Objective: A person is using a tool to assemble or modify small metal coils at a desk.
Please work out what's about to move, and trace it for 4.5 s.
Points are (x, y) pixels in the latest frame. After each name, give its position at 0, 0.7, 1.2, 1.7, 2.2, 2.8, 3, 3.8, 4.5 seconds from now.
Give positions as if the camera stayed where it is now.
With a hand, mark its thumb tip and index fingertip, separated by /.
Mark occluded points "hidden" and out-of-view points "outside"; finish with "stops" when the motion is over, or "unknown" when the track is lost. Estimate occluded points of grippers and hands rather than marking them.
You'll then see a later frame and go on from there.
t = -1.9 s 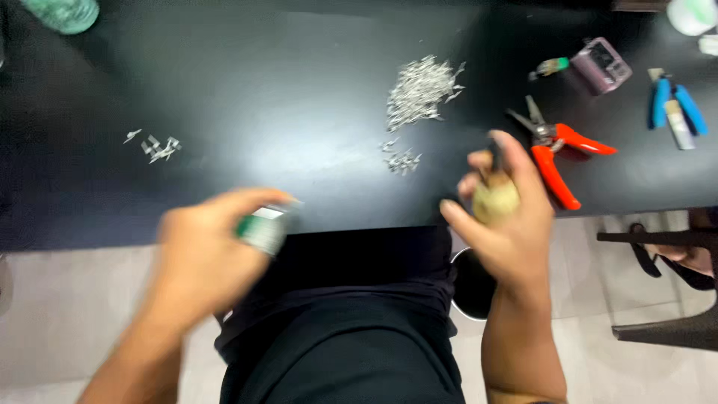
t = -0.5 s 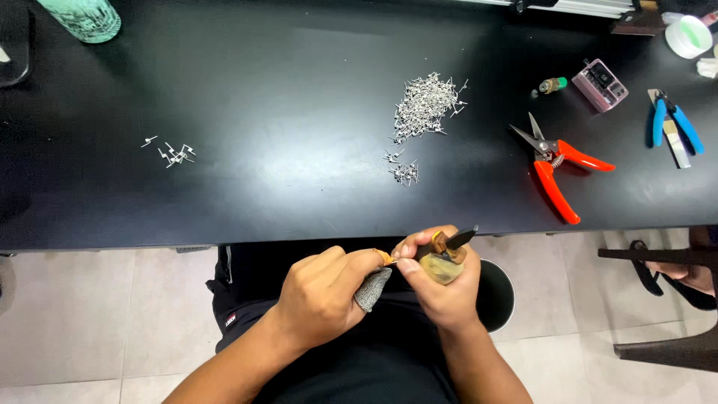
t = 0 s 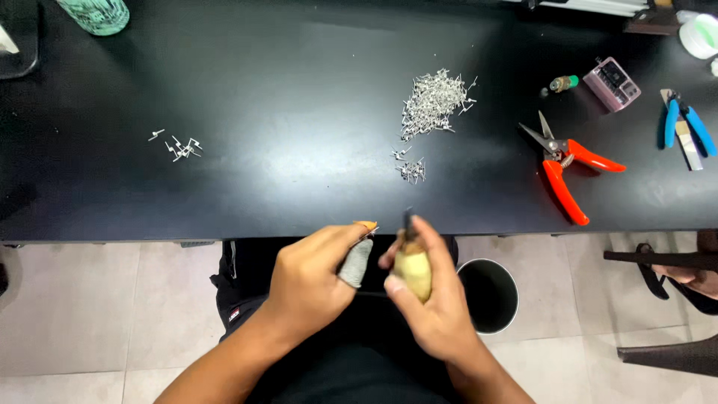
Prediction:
pliers with yellow padded handle: (413, 260) (390, 277) (390, 277) (387, 276) (388, 278) (390, 281) (391, 279) (394, 280) (394, 286)
small metal coil: (372, 231) (360, 229) (364, 236) (360, 235) (358, 231) (364, 238) (363, 238) (364, 237) (364, 247)
left hand: (361, 242)/(369, 230) (354, 249)/(361, 226) (361, 255)/(364, 229) (350, 253)/(366, 245) (340, 251)/(358, 229) (350, 248)/(360, 235) (330, 268)/(366, 245) (334, 253)/(355, 240) (334, 261)/(363, 252)
right hand: (392, 281)/(410, 221) (374, 291)/(377, 244) (376, 290)/(378, 245) (377, 284)/(377, 242) (375, 297)/(376, 251) (375, 298)/(377, 250) stops

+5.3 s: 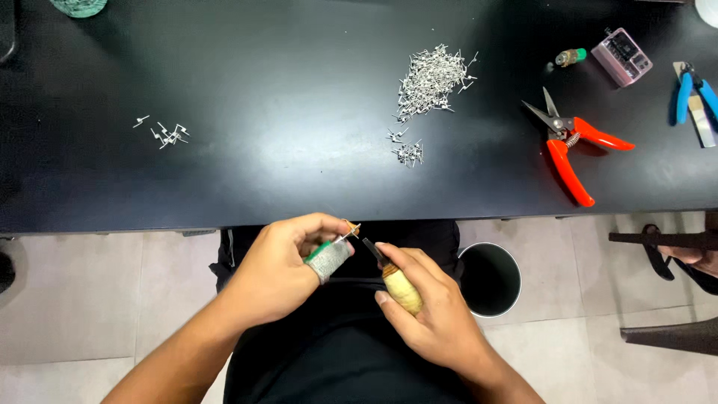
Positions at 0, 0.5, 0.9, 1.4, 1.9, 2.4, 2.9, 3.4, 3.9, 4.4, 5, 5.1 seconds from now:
pliers with yellow padded handle: (395, 277) (393, 276) (388, 274) (394, 276) (391, 278) (391, 280) (395, 278) (388, 284) (384, 287) (428, 300) (416, 308) (425, 293)
green-handled coil rod tool: (320, 250) (325, 252) (324, 253) (328, 254) (329, 255) (327, 260) (332, 271) (337, 282) hidden hidden hidden hidden
small metal coil: (352, 231) (361, 236) (363, 232) (364, 235) (364, 233) (363, 239) (362, 237) (353, 248) (351, 247) (363, 340) (364, 329) (363, 324)
left hand: (335, 261)/(355, 235) (357, 256)/(368, 238) (358, 252)/(368, 235) (350, 256)/(367, 236) (350, 258)/(365, 237) (341, 265)/(367, 249) (343, 256)/(355, 244) (347, 252)/(355, 249) (343, 257)/(343, 246) (347, 340)/(350, 339) (349, 325)/(347, 326) (350, 326)/(350, 327)
right hand: (380, 294)/(379, 244) (378, 294)/(377, 244) (375, 291)/(376, 246) (381, 294)/(379, 246) (379, 295)/(379, 246) (377, 296)/(375, 249) (381, 296)/(376, 246) (379, 301)/(369, 254) (384, 285)/(373, 250) (419, 308)/(401, 307) (411, 307)/(387, 305) (410, 300)/(390, 291)

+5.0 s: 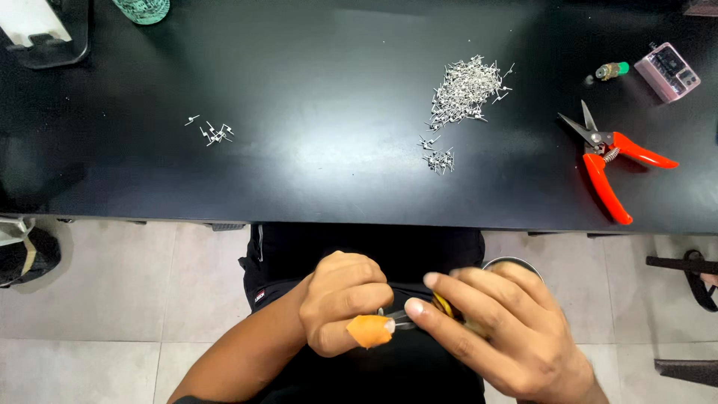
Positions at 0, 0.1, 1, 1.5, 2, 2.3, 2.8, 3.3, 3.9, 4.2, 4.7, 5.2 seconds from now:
pliers with yellow padded handle: (447, 309) (455, 295) (542, 168) (542, 168) (542, 168) (542, 168) (542, 168) (542, 168) (539, 155) (482, 143) (469, 155) (488, 161)
green-handled coil rod tool: hidden hidden (376, 229) (394, 243) (403, 254) (403, 254) (397, 246) (194, 164) (312, 194) (341, 195) stops
red-handled snips: (606, 153) (606, 153) (602, 148) (628, 186) (435, 240) (433, 241) (469, 239) (627, 151) (636, 151) stops
small metal coil: (394, 325) (392, 321) hidden hidden (411, 200) (411, 200) hidden hidden hidden hidden hidden hidden
left hand: (380, 320)/(377, 321) (380, 320)/(380, 322) (373, 176)/(387, 171) (389, 189)/(404, 185) (411, 218)/(416, 208) (414, 213)/(416, 214) (397, 193)/(408, 201) (223, 142)/(208, 137) (337, 189)/(337, 160) (363, 188)/(368, 165) (358, 188)/(363, 169) (361, 190)/(366, 172)
right hand: (441, 309)/(417, 304) (439, 301)/(420, 291) (597, 161)/(618, 128) (625, 226)/(638, 167) (431, 268)/(443, 209) (430, 268)/(441, 211) (468, 250)/(480, 210) (611, 158)/(639, 137) (510, 161)/(528, 109) (453, 160)/(458, 135) (458, 168)/(452, 149) (461, 174)/(465, 150)

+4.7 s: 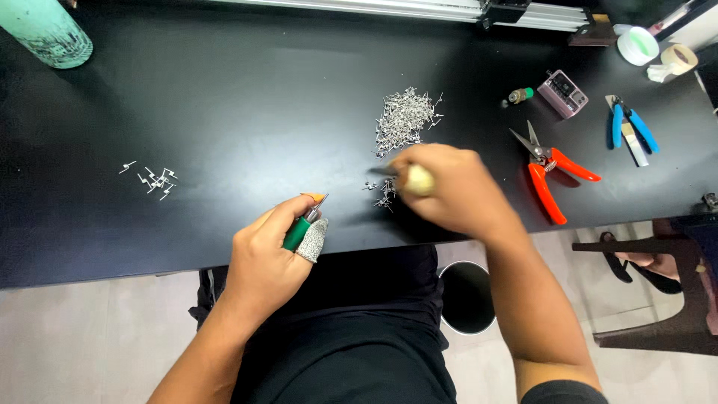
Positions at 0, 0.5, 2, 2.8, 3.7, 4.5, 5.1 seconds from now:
pliers with yellow padded handle: (413, 178) (431, 183) (436, 250) (389, 302) (385, 298) stops
green-handled coil rod tool: (297, 232) (300, 233) hidden (325, 280) hidden hidden (317, 278)
small metal coil: hidden hidden (392, 265) (357, 254) (360, 250) (356, 252) (353, 258)
left hand: (313, 220)/(317, 202) (317, 222)/(320, 204) (359, 282)/(387, 259) (352, 277)/(362, 250) (320, 265)/(352, 247) (319, 265)/(349, 248) (335, 279)/(355, 263)
right hand: (405, 191)/(397, 174) (409, 196)/(409, 174) (395, 264)/(408, 246) (372, 315)/(372, 268) (374, 313)/(373, 263) (373, 308)/(371, 262) (370, 315)/(366, 267)

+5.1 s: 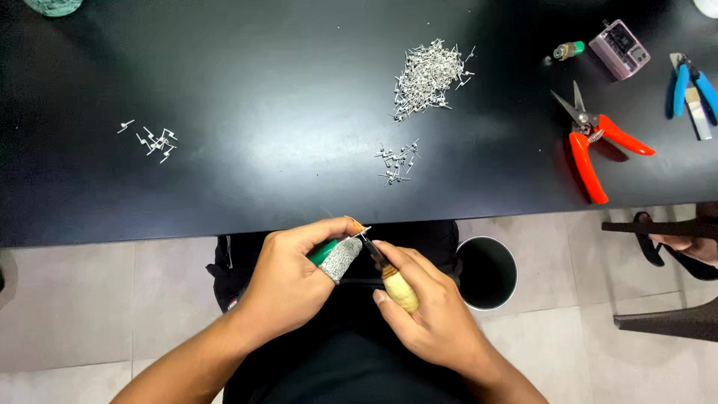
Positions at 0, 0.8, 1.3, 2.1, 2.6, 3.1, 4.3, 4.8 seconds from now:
pliers with yellow padded handle: (393, 278) (395, 277) (397, 275) (392, 283) (394, 268) (417, 309) (410, 275) (450, 140)
green-handled coil rod tool: (323, 252) hidden hidden (334, 284) hidden hidden hidden (130, 171)
small metal coil: (362, 232) (361, 232) (358, 230) (354, 249) (348, 247) (352, 347) (337, 321) hidden
left hand: (342, 255)/(365, 239) (335, 250)/(354, 239) (336, 254)/(353, 240) (347, 245)/(353, 250) (330, 255)/(339, 247) (337, 343)/(334, 350) (327, 319)/(316, 322) (148, 147)/(127, 116)
right hand: (379, 293)/(377, 243) (381, 292)/(374, 241) (382, 294)/(371, 245) (384, 297)/(369, 251) (395, 273)/(379, 242) (408, 311)/(384, 308) (411, 275)/(387, 267) (443, 153)/(437, 139)

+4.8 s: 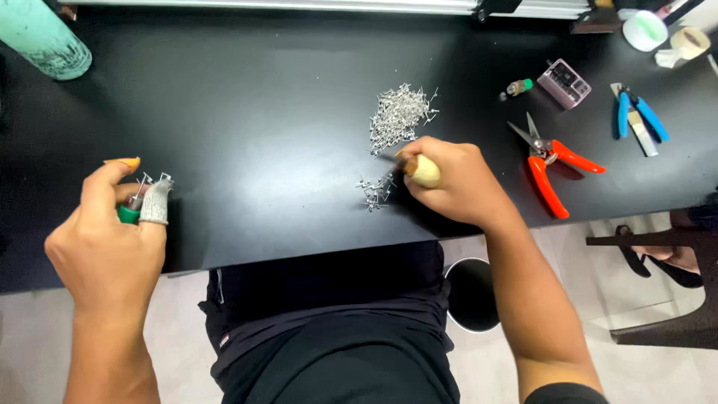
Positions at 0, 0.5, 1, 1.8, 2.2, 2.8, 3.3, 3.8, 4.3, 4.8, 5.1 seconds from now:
pliers with yellow padded handle: (418, 168) (420, 166) (424, 181) (435, 171) (440, 246) (434, 261) (400, 263) (379, 291) (373, 289) (374, 292) (373, 298)
green-handled coil rod tool: (129, 212) (227, 251) (330, 276) (329, 284) hidden hidden hidden (309, 273) (315, 276) (300, 277) (299, 283)
small metal coil: hidden hidden hidden hidden (390, 263) (386, 274) (363, 259) (341, 246) (343, 245) (340, 253) (340, 258)
left hand: (146, 189)/(129, 163) (260, 245)/(246, 209) (353, 274)/(359, 249) (353, 278)/(361, 255) (337, 288)/(376, 265) (344, 283)/(374, 274) (337, 259)/(350, 238) (336, 269)/(344, 239) (327, 257)/(335, 245) (330, 270)/(344, 265) (327, 277)/(342, 261)
right hand: (413, 180)/(407, 168) (394, 178)/(403, 158) (400, 191)/(411, 171) (403, 174)/(419, 160) (401, 264)/(417, 238) (394, 271)/(408, 256) (376, 284)/(396, 222) (363, 303)/(361, 257) (361, 303)/(358, 256) (362, 301)/(359, 259) (360, 308)/(357, 263)

